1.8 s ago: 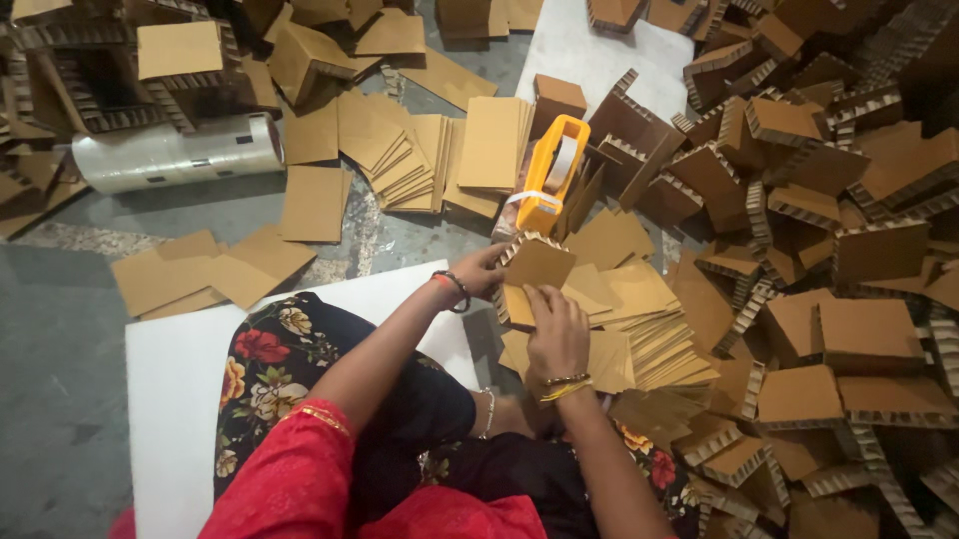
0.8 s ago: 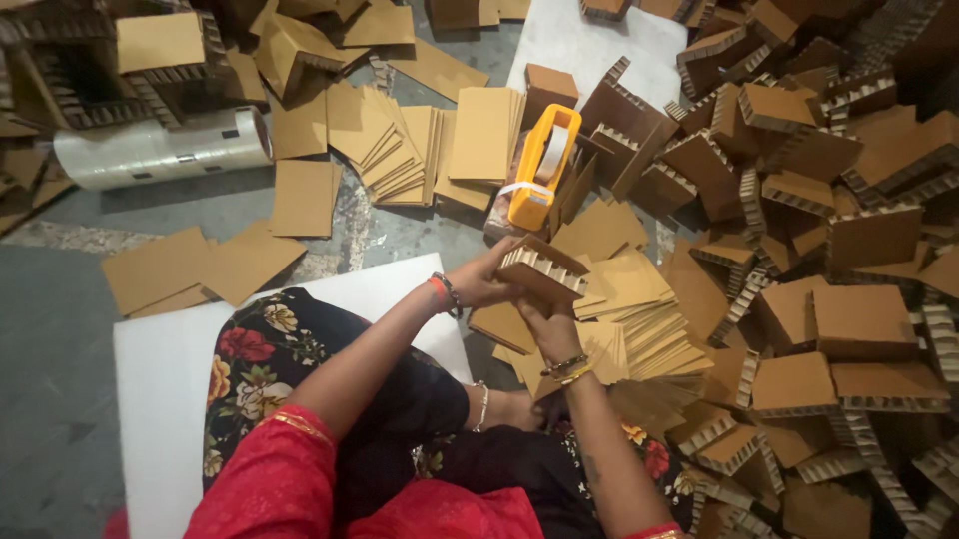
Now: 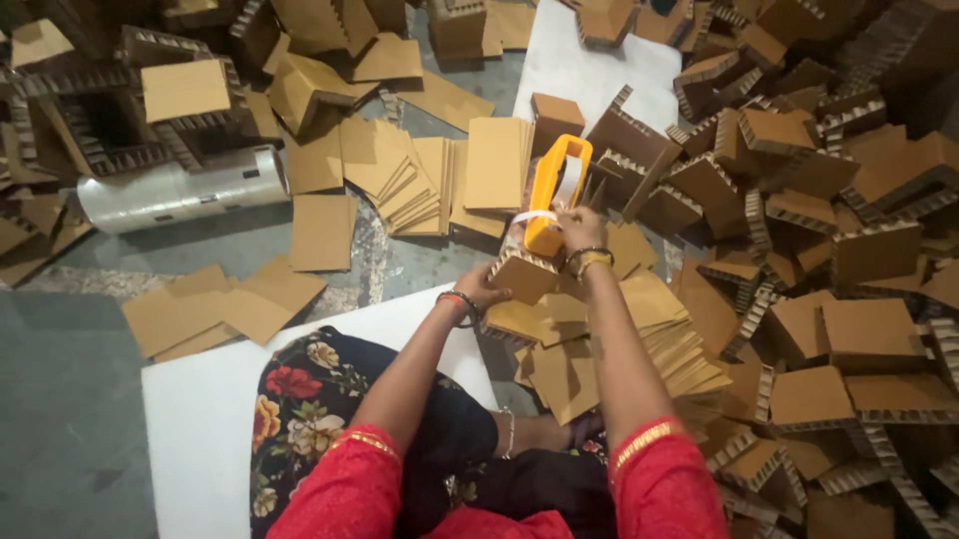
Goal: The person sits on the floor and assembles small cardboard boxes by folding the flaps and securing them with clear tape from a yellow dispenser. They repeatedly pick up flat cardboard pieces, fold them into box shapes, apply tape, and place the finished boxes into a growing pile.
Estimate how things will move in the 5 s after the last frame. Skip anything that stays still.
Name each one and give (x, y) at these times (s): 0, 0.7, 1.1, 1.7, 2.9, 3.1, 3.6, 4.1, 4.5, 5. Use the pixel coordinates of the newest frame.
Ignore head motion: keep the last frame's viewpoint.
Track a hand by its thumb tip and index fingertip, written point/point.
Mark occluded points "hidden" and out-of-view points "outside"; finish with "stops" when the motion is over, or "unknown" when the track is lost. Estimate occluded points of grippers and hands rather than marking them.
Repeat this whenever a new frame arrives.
honeycomb cardboard corner piece with tan card cover: (521, 284) (528, 291) (530, 296) (545, 289) (572, 354) (566, 341) (552, 322) (524, 320) (531, 310) (548, 299)
left hand: (510, 294)/(502, 263) (517, 305)/(510, 262) (516, 311)/(513, 266) (529, 303)/(536, 256) (562, 355)/(565, 322) (558, 358)/(547, 312) (543, 328)/(541, 297) (512, 305)/(524, 288) (520, 296)/(527, 276) (526, 287)/(544, 277)
right hand: (560, 212)/(564, 217) (527, 301)/(555, 282) (550, 237)/(549, 249) (550, 254)/(553, 264) (624, 353)/(598, 310) (567, 362)/(583, 311) (566, 325)/(599, 300) (578, 248)/(565, 254) (567, 299)/(560, 311) (542, 298)/(562, 273)

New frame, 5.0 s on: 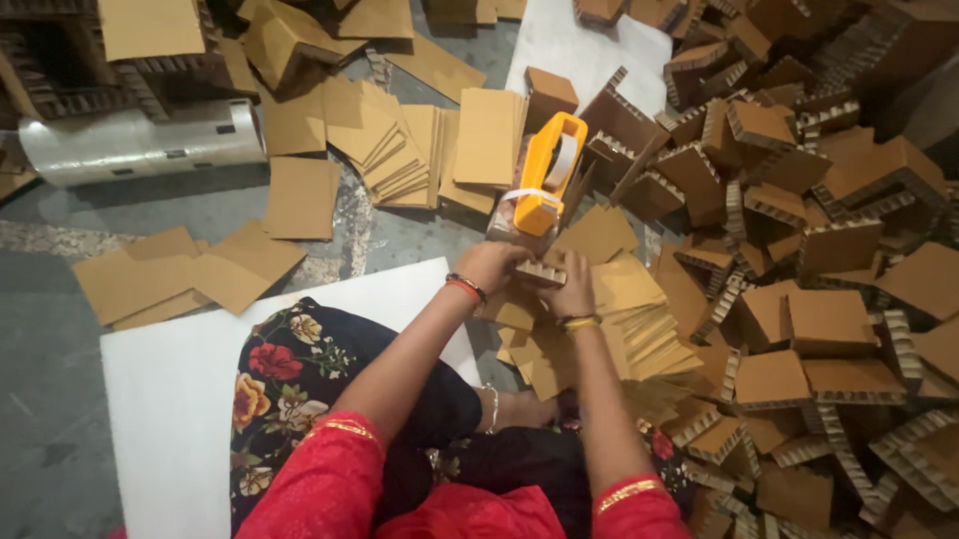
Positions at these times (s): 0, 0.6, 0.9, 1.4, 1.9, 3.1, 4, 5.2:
honeycomb cardboard corner piece with tan card cover: (535, 280) (538, 263) (532, 261) (563, 298) (539, 317) (517, 277) (550, 277) (230, 3)
left hand: (513, 267)/(533, 257) (519, 260)/(534, 244) (519, 264)/(533, 244) (542, 310)/(566, 305) (529, 323)/(561, 302) (524, 291)/(529, 248) (532, 318)/(553, 257) outside
right hand: (528, 278)/(550, 255) (551, 220)/(553, 225) (544, 223)/(554, 230) (578, 284)/(585, 276) (562, 324)/(566, 286) (545, 264)/(545, 280) (547, 244)/(549, 254) (530, 315)/(524, 311)

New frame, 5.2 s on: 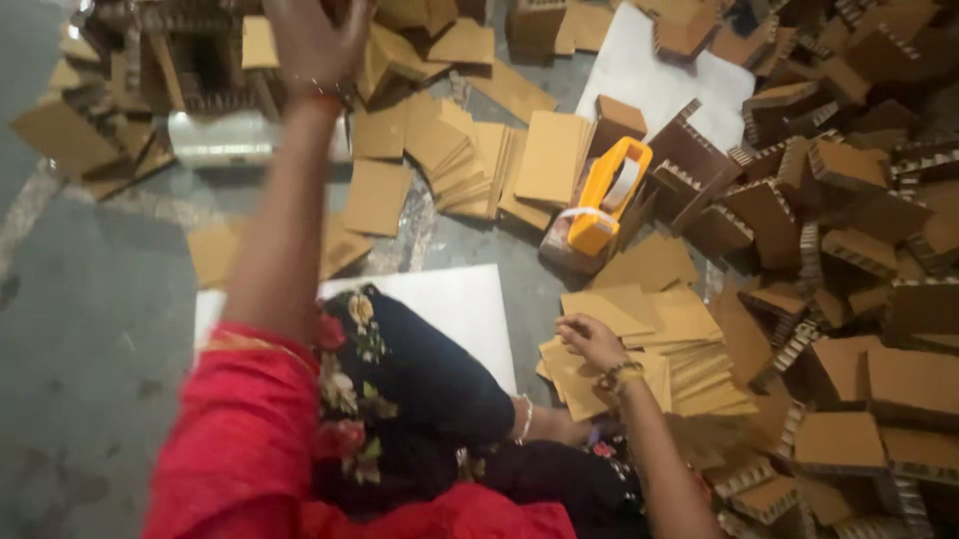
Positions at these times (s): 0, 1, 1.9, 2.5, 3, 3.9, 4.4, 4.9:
honeycomb cardboard corner piece with tan card cover: (333, 18) outside hidden hidden hidden hidden hidden hidden
fanned stack of tan cards: (457, 157) (443, 145) (579, 302) (553, 297) (563, 302) (551, 312) (548, 309) (544, 306)
left hand: (366, 3)/(328, 3) (437, 155)/(433, 154) (569, 303)/(581, 266) (517, 318)/(542, 263) (550, 312)/(529, 300) (504, 341)/(516, 321) (531, 301)/(515, 302) (535, 295)/(517, 294)
right hand: (563, 331)/(558, 327) (454, 166)/(491, 169) (561, 330)/(586, 295) (526, 334)/(548, 307) (560, 324)/(558, 321) (547, 321)/(553, 317) stops

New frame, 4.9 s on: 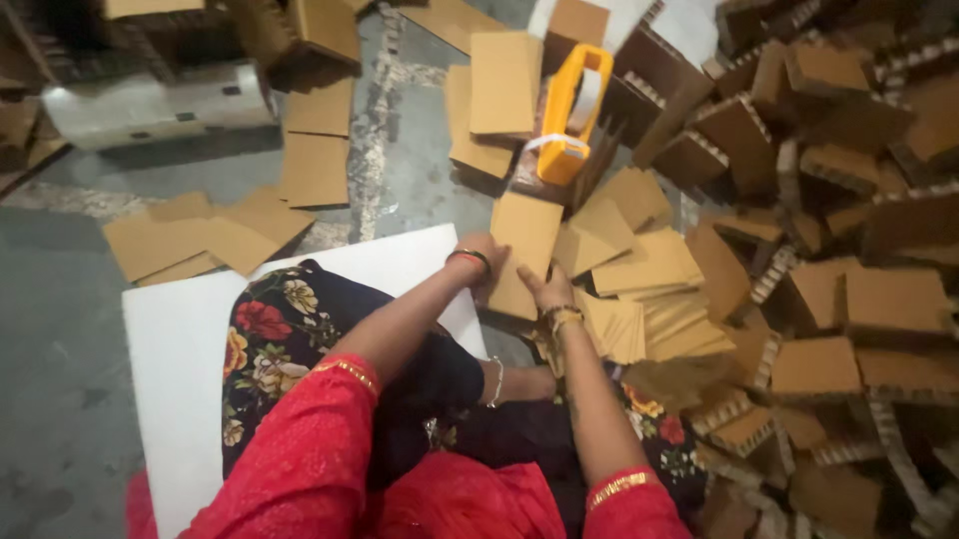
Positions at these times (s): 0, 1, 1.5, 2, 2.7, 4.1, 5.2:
flat tan card: (319, 108) (335, 108) (384, 6) (578, 212) (549, 219) (521, 247) (520, 242)
flat tan card: hidden hidden (380, 119) (380, 119) (395, 111) (518, 248) hidden
left hand: (510, 244)/(493, 245) (361, 120)/(302, 79) (335, 3)/(383, 29) (455, 152)/(428, 124) (420, 167)/(383, 120) (489, 266)/(484, 255) (496, 186)/(484, 170)
right hand: (521, 267)/(538, 261) (557, 234)/(568, 221) (551, 230)/(551, 226) (551, 244)/(563, 245) (558, 228)/(552, 229) (530, 274)/(550, 256) (520, 246)/(529, 236)

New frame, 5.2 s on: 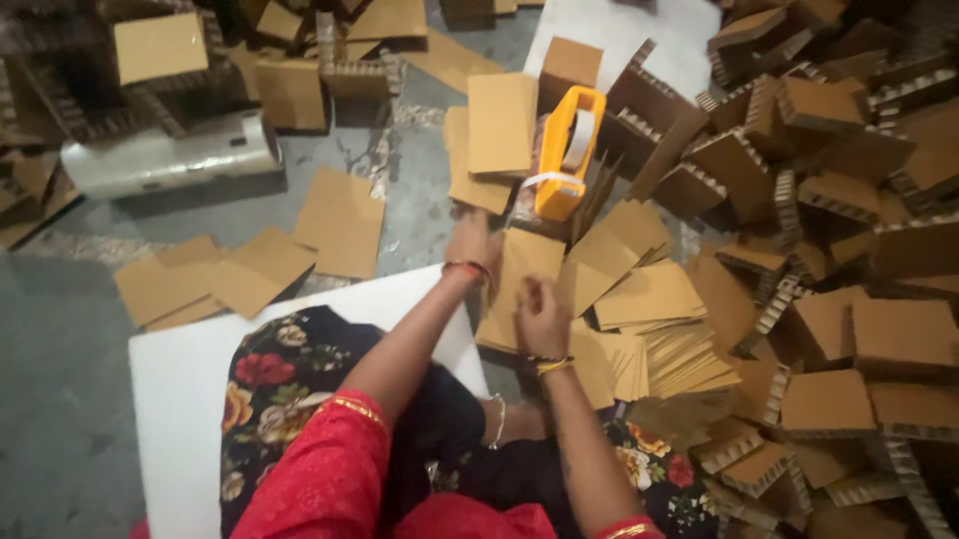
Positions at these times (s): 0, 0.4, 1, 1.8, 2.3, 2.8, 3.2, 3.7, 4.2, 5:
fanned stack of tan cards: (521, 287) (521, 287) (521, 287) (521, 287) (521, 287) (521, 287) (528, 288) (548, 284) (573, 289) (573, 289)
neat stack of tan cards: (502, 123) (512, 120) (552, 164) (554, 275) (534, 301) (527, 287) (534, 278) (551, 275) (565, 280) (565, 280)
left hand: (498, 230)/(486, 214) (502, 162)/(504, 172) (509, 233)/(504, 219) (515, 297)/(519, 250) (508, 327)/(488, 317) (516, 308)/(494, 299) (521, 279)/(493, 271) (532, 286)/(521, 278) (467, 265)/(446, 250) (516, 239)/(501, 224)
right hand: (521, 292)/(530, 282) (503, 287)/(505, 282) (582, 268)/(571, 245) (542, 304)/(559, 276) (528, 330)/(542, 311) (535, 314)/(568, 294) (533, 307)/(546, 300) (553, 300)/(554, 303) (591, 359)/(601, 342) outside

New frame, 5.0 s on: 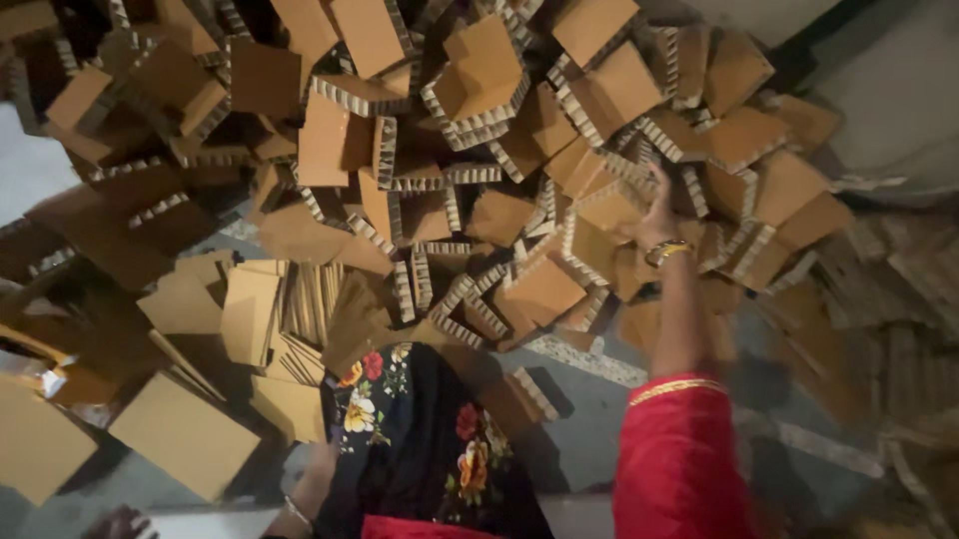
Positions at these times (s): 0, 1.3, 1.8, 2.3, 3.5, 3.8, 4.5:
nested honeycomb cardboard corner pieces: (614, 198) (590, 218) (569, 238) (386, 153) hidden hidden hidden
honeycomb cardboard corner piece: (468, 311) (468, 311) (468, 311) (468, 311) (443, 332) (427, 329) (314, 280)
left hand: (138, 467)/(115, 479) (190, 488)/(182, 479) outside outside outside outside outside
right hand: (610, 229)/(651, 164) (600, 252)/(632, 217) (557, 237)/(570, 212) (384, 181)/(405, 146) (429, 356)/(438, 304) (431, 330)/(458, 278) (384, 298)/(355, 262)

